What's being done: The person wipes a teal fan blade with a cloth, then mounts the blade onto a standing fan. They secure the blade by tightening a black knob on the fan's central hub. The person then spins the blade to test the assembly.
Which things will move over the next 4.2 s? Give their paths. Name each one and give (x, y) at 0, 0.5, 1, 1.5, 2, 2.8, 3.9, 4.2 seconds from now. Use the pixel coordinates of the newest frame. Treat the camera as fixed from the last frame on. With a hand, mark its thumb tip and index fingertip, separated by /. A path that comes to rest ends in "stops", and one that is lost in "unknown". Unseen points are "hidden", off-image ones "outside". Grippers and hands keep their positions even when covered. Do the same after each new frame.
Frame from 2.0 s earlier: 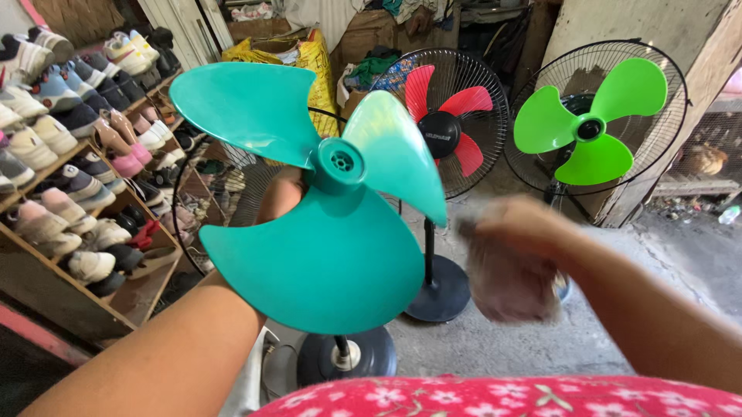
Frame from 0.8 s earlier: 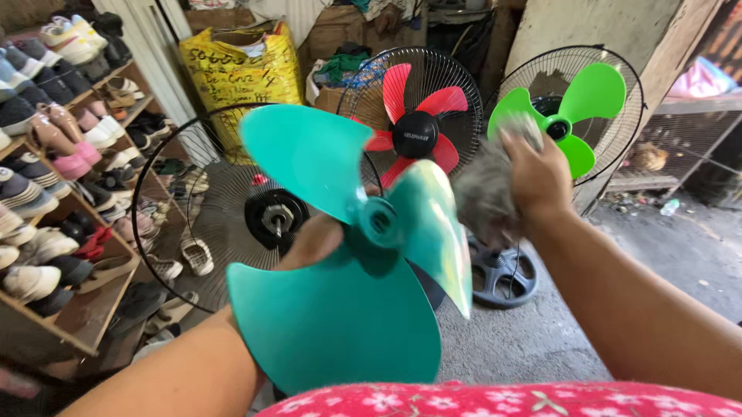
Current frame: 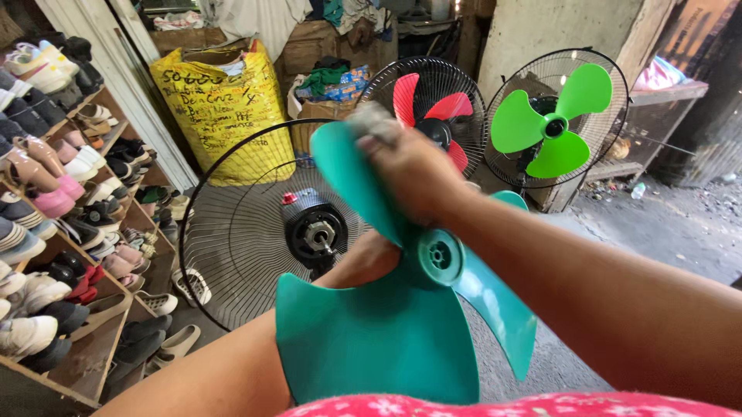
teal fan blade: (429, 259) (428, 263) (418, 232) (637, 330) outside outside (402, 282) (372, 261)
gray cloth: (371, 125) (383, 124) (607, 232) outside hidden hidden hidden hidden
black knob: hidden hidden hidden hidden hidden hidden (428, 361) (391, 316)
left hand: (414, 241)/(428, 231) (412, 233)/(425, 225) (402, 215)/(419, 212) (596, 294)/(619, 301) outside outside (397, 257)/(406, 270) (328, 213)/(335, 210)
right hand: (366, 143)/(363, 123) (380, 147)/(375, 140) (637, 179)/(608, 188) outside unknown

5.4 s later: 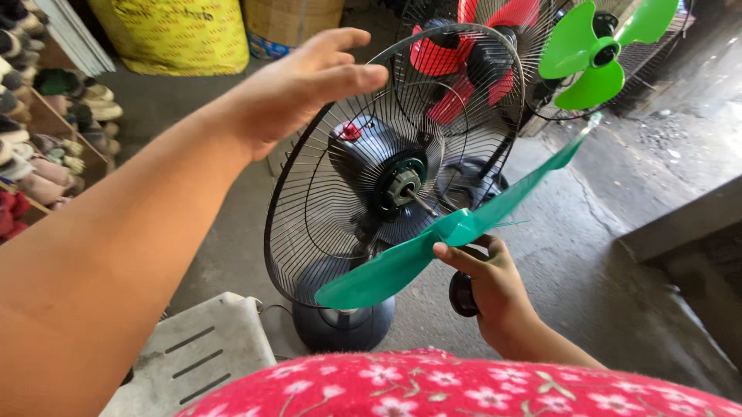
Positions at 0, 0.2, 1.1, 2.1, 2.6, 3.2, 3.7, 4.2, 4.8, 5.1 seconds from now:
teal fan blade: (457, 228) (445, 223) (427, 203) (436, 209) (442, 210) (440, 206) (448, 201) (449, 193) (438, 182) (435, 178)
black knob: (463, 294) (460, 286) hidden hidden hidden (453, 266) (475, 263) (484, 255) (467, 249) (465, 243)
black standing fan with open wire guard: (397, 183) (400, 182) (392, 170) (405, 168) (398, 162) (402, 179) (402, 179) (408, 170) (398, 163) (401, 168)
left hand: (374, 82)/(358, 31) (378, 98)/(378, 50) (379, 108)/(393, 97) (362, 128)/(395, 93) (365, 127)/(399, 90) (364, 82)/(346, 8) (342, 99)/(333, 104) (372, 130)/(356, 130) (364, 125)/(361, 137) (364, 127)/(362, 142)
right hand: (438, 247)/(459, 236) (431, 246)/(460, 230) (433, 240)/(469, 197) (427, 241)/(460, 201) (422, 238)/(459, 205) (429, 215)/(450, 211) (448, 214)/(465, 212) (466, 201)/(458, 209) (445, 203)/(460, 205) (445, 198)/(458, 200)

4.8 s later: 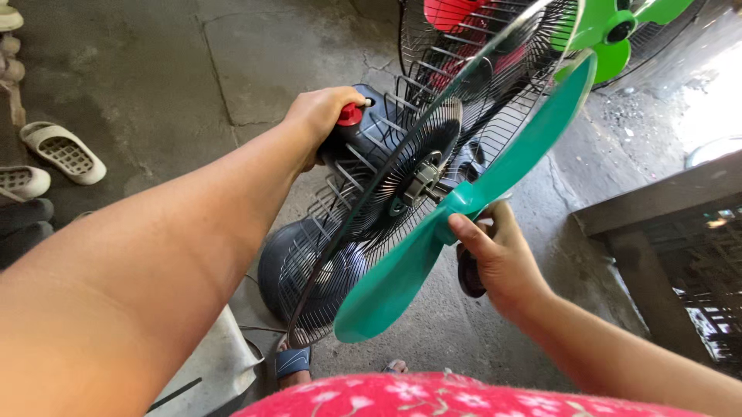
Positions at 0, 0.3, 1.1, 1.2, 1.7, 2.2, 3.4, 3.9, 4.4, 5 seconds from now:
teal fan blade: (460, 208) (458, 204) (448, 242) (448, 242) (476, 251) (429, 228) (461, 249) (448, 222) (501, 256) (502, 263)
black knob: (470, 275) (469, 267) (480, 275) (474, 270) (478, 247) (442, 279) (429, 292) (407, 251) (414, 257) (423, 264)
black standing fan with open wire guard: (412, 176) (413, 180) (377, 185) (377, 185) (377, 185) (377, 185) (421, 190) (419, 214) (468, 206) (470, 213)
left hand: (363, 97)/(356, 110) (362, 99)/(356, 116) outside (361, 26)/(347, 69) (405, 190)/(332, 153) (309, 286)/(297, 281) (341, 127)/(321, 7) (419, 76)/(375, 41) (413, 120)/(344, 3) (402, 131)/(382, 24)
right hand: (454, 218)/(466, 215) (455, 213)/(466, 209) (489, 218)/(462, 230) (489, 223)/(460, 239) (478, 230)/(470, 214) (409, 235)/(448, 192) (395, 242)/(445, 200) (417, 183)/(432, 195) (411, 235)/(450, 189) (428, 189)/(421, 203)

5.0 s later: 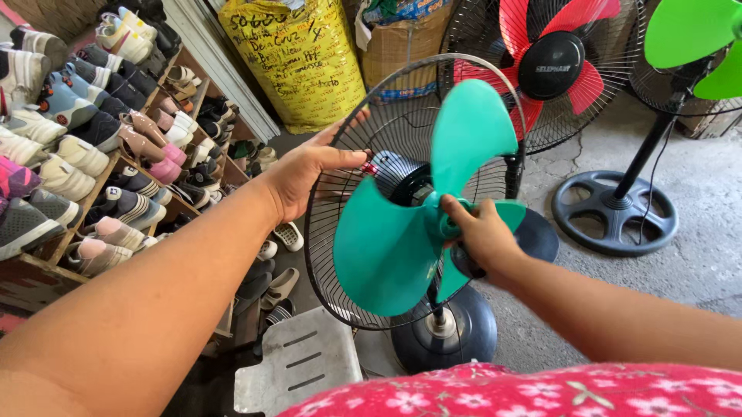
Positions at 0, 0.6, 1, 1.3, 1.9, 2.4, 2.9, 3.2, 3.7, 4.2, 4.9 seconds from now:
teal fan blade: (444, 215) (467, 223) (467, 223) (467, 223) (458, 213) (451, 219) (448, 222) (450, 221) (452, 222) (452, 218) (450, 214)
black knob: (466, 261) (579, 303) (503, 208) (474, 228) (470, 219) (466, 223) (458, 228) (461, 228) (461, 228) (462, 224) (461, 220)
left hand: (360, 154)/(366, 116) (372, 139)/(339, 96) (488, 194)/(492, 205) (472, 214)/(481, 222) (430, 205)/(404, 188) (419, 143)/(406, 112) (440, 231)/(410, 223) (437, 225)/(409, 229) (436, 232)/(410, 232) (438, 232)/(422, 221) (440, 227)/(425, 207)
right hand: (445, 198)/(463, 216) (589, 274)/(572, 274) (526, 204)/(519, 184) (486, 256)/(479, 211) (469, 237)/(484, 213) (460, 237)/(478, 216) (460, 246)/(469, 226) (461, 224)/(475, 232) (462, 223)/(475, 230) (465, 220)/(474, 221) (468, 201)/(461, 228)

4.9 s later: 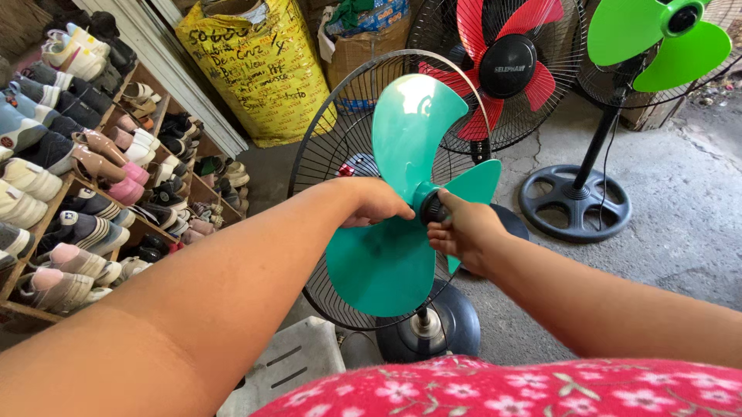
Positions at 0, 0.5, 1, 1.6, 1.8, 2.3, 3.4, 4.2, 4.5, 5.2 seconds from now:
left hand: (415, 215)/(400, 198) (417, 209)/(397, 203) (414, 211)/(399, 209) (408, 215)/(396, 211) (410, 216)/(406, 217) (411, 218)/(401, 211) (408, 217)/(412, 216) (413, 214)/(415, 211) (412, 213)/(413, 212) (407, 213)/(405, 219)
right hand: (440, 188)/(436, 215) (437, 198)/(439, 215) (433, 199)/(441, 210) (426, 224)/(446, 193) (444, 191)/(445, 212) (420, 216)/(444, 201) (429, 220)/(442, 197) (431, 200)/(439, 197) (445, 185)/(437, 208) (435, 187)/(437, 207)

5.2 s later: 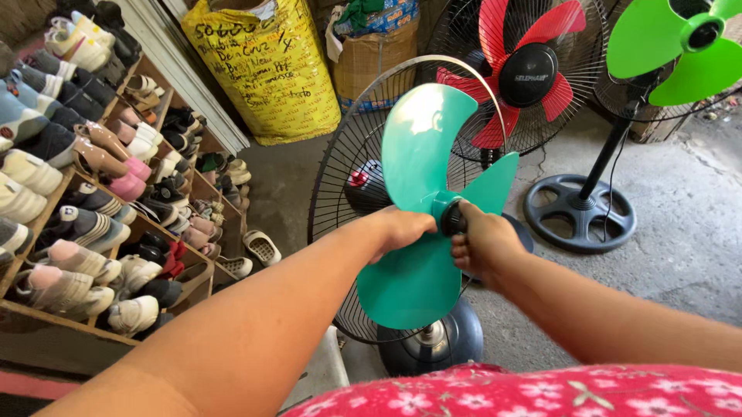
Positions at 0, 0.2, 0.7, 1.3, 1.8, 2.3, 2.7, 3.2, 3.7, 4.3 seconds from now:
right hand: (460, 203)/(460, 223) (452, 226)/(473, 207) (464, 218)/(478, 219) (464, 218)/(480, 234) (459, 231)/(478, 220) (462, 212)/(476, 223) (455, 224)/(475, 220) (454, 226)/(471, 211) (456, 237)/(475, 218) (463, 216)/(480, 222)

